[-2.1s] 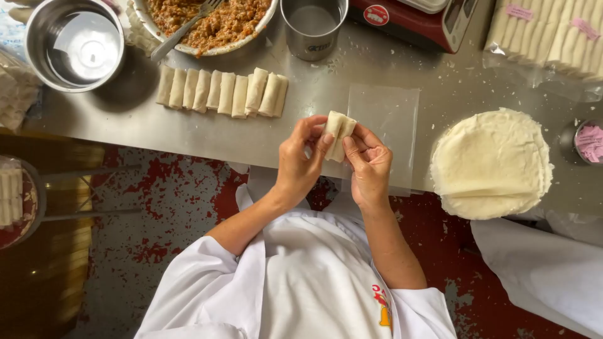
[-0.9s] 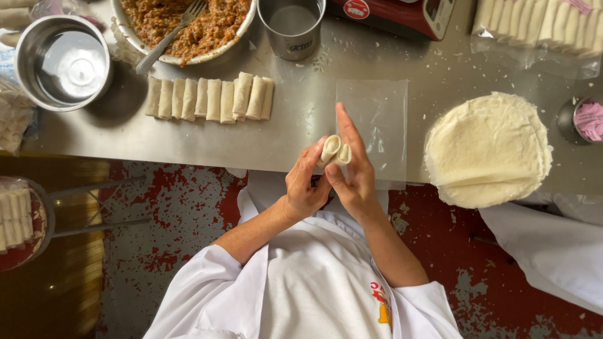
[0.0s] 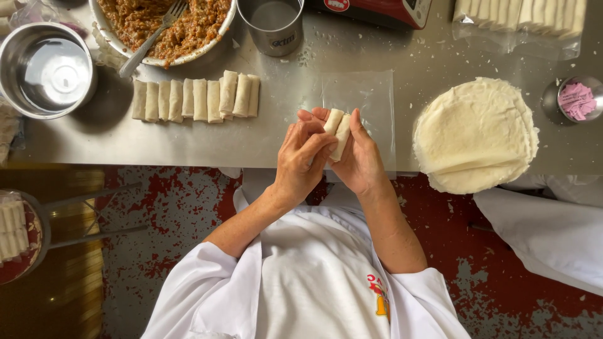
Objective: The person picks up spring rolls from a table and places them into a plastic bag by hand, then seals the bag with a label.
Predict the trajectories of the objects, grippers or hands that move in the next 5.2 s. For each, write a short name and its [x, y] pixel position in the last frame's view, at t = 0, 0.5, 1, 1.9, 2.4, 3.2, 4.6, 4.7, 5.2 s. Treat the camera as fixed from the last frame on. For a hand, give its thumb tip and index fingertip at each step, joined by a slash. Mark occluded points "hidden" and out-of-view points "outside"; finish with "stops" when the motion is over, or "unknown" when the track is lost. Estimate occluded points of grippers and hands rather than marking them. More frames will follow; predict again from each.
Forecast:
bunch of spring rolls: [337, 133] [345, 126] [347, 125] [341, 130] [330, 130] [334, 130] [342, 148] [340, 148] [330, 145]
spring roll: [228, 93] [228, 93] [228, 93] [228, 93] [228, 93] [315, 122] [327, 139] [325, 139] [312, 142]
left hand: [333, 140]/[336, 138] [300, 150]/[298, 152] [323, 163]/[340, 155] [284, 134]/[289, 128] [212, 83]/[214, 84] [312, 138]/[309, 122] [314, 150]/[321, 126] [313, 151]/[320, 128] [254, 102]/[232, 92]
right hand: [358, 108]/[314, 109] [344, 109]/[325, 108] [350, 109]/[334, 107] [333, 118]/[323, 113] [319, 119]/[310, 111] [320, 124]/[314, 116] [314, 148]/[317, 134] [308, 148]/[313, 132] [305, 143]/[302, 128]

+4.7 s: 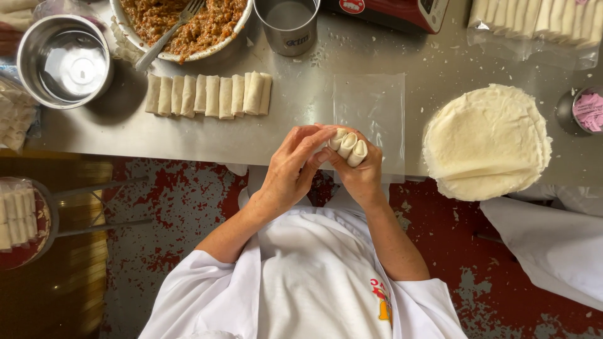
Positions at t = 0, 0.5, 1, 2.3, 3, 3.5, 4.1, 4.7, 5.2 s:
bunch of spring rolls: [352, 149] [341, 145] [338, 136] [351, 148] [394, 131] [385, 143] [446, 163] [429, 159] [425, 155]
spring roll: [337, 139] [324, 142] [321, 133] [337, 158] [381, 135] [385, 149] [449, 173] [434, 170] [426, 165]
spring roll: [253, 93] [254, 93] [305, 124] [325, 167] [368, 138] [386, 161] [460, 185] [446, 182] [438, 176]
left hand: [326, 151]/[335, 128] [268, 101]/[247, 90] [297, 135]/[298, 120] [352, 130]/[349, 122] [357, 183]/[357, 181] [352, 164]/[357, 164] [362, 167]/[356, 172] [402, 146]/[399, 135] [408, 152]/[404, 129]
right hand: [320, 147]/[325, 132] [317, 142]/[314, 127] [321, 138]/[324, 133] [317, 183]/[367, 117] [369, 156]/[416, 120] [398, 182]/[391, 139] [459, 197]/[436, 135] [443, 175]/[413, 137] [435, 171]/[406, 135]

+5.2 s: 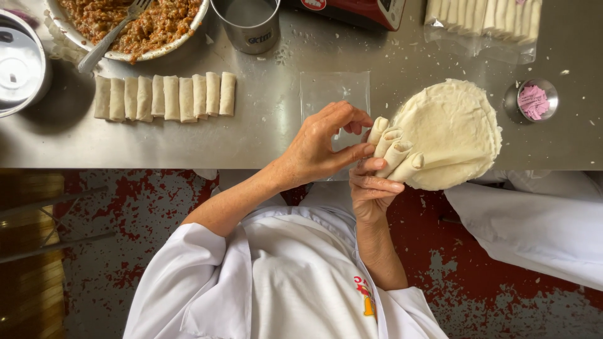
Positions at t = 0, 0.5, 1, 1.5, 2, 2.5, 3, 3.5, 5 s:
bunch of spring rolls: [392, 149] [390, 145] [381, 140] [376, 150] [354, 176] [369, 187] [368, 189] [373, 186] [374, 196]
spring roll: [394, 159] [393, 154] [372, 150] [367, 158] [345, 184] [361, 196] [359, 197] [363, 192] [363, 205]
spring roll: [405, 169] [405, 164] [363, 160] [358, 166] [335, 191] [351, 204] [350, 204] [353, 198] [353, 212]
left hand: [376, 147]/[371, 124] [364, 142]/[371, 117] [324, 170]/[325, 166] [323, 162]/[321, 163] [319, 144]/[319, 150] [334, 162]/[329, 163] [337, 165]/[336, 167] [345, 163]/[337, 167] [350, 143]/[342, 148]
right hand: [402, 164]/[373, 130] [407, 159]/[374, 119] [379, 171]/[396, 128] [372, 178]/[391, 140] [347, 201]/[366, 165] [363, 214]/[378, 177] [362, 213]/[378, 178] [362, 209]/[386, 177] [363, 222]/[384, 185]

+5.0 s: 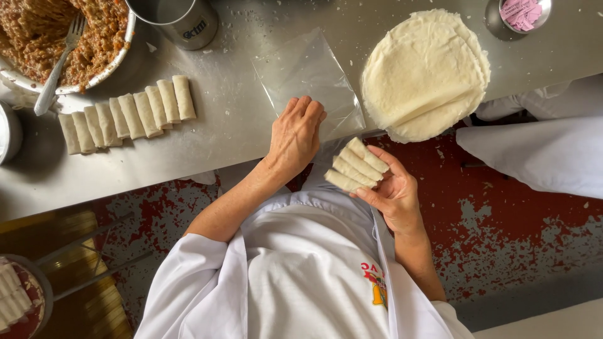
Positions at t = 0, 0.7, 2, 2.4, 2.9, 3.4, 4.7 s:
bunch of spring rolls: [362, 162] [360, 146] [356, 133] [351, 127] [344, 113] [299, 110] [272, 101]
clear plastic bag: [308, 88] [307, 84] [314, 88] [318, 91] [311, 88] [292, 110] [286, 108]
spring roll: [352, 173] [350, 155] [343, 138] [338, 131] [331, 118] [289, 120] [262, 110]
spring roll: [344, 183] [342, 164] [331, 141] [326, 134] [321, 121] [282, 130] [254, 114]
left hand: [323, 114]/[316, 121] [325, 114]/[316, 121] [329, 149]/[330, 145] [329, 153]/[334, 149] [330, 147]/[333, 149] [337, 149]/[338, 155] [249, 120]/[237, 92]
right hand: [356, 191]/[370, 148] [356, 171]/[368, 133] [342, 155]/[372, 125] [336, 151]/[368, 119] [332, 136]/[358, 102] [310, 141]/[316, 101] [284, 134]/[293, 96]

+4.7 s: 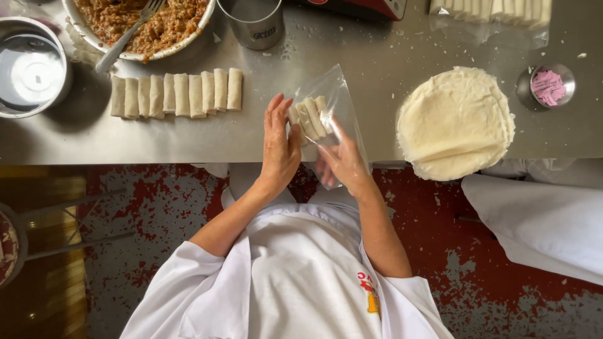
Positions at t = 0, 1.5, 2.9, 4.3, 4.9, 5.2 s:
bunch of spring rolls: [316, 115] [333, 107] [333, 107] [336, 107] [338, 104] [338, 100]
clear plastic bag: [327, 124] [334, 123] [334, 123] [342, 117] [342, 115] [340, 112]
spring roll: [304, 121] [322, 104] [322, 104] [326, 104] [326, 100] [326, 97]
spring roll: [295, 122] [312, 102] [312, 102] [315, 101] [316, 98] [315, 95]
spring roll: [235, 89] [331, 148] [314, 184] [355, 137] [363, 123] [365, 116]
spring roll: [220, 89] [225, 84] [306, 181] [345, 133] [353, 121] [354, 112]
left hand: [292, 126]/[290, 99] [238, 96]/[220, 82] [304, 192]/[306, 175] [328, 151]/[333, 145] [349, 136]/[336, 122] [354, 127]/[342, 111]
right hand: [319, 147]/[333, 115] [337, 138]/[332, 124] [331, 179]/[339, 164] [344, 170]/[342, 171] [355, 166]/[351, 171] [355, 162]/[353, 168]

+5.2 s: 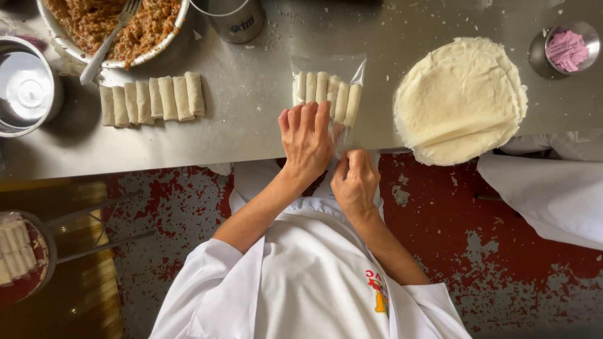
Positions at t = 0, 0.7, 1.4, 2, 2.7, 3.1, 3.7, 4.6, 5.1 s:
bunch of spring rolls: [324, 91] [326, 94] [332, 174] [323, 238] [298, 94] stops
clear plastic bag: [328, 104] [331, 107] [332, 170] [325, 218] [304, 121] [301, 118] [304, 118] [308, 115] [301, 116]
spring roll: [311, 89] [312, 92] hidden hidden [285, 94] stops
spring roll: [300, 89] [301, 89] hidden hidden [273, 94] stops
spring roll: [352, 105] [354, 98] hidden hidden [325, 94] [323, 90] stops
spring roll: [341, 103] [342, 95] hidden hidden [314, 94] [312, 89] stops
left hand: [341, 119]/[327, 103] [339, 124]/[314, 85] [299, 189]/[314, 175] [295, 214]/[309, 200] [270, 94]/[266, 94] [289, 161]/[287, 122] [290, 112]/[302, 94] [323, 109]/[302, 71] [279, 130]/[279, 104]
right hand: [348, 154]/[346, 161] [346, 157]/[347, 163] [364, 175]/[355, 166] [353, 191]/[349, 191] [341, 98]/[346, 75] [310, 162]/[326, 107] [333, 144]/[332, 152] [334, 147]/[333, 155] [297, 116]/[315, 92]

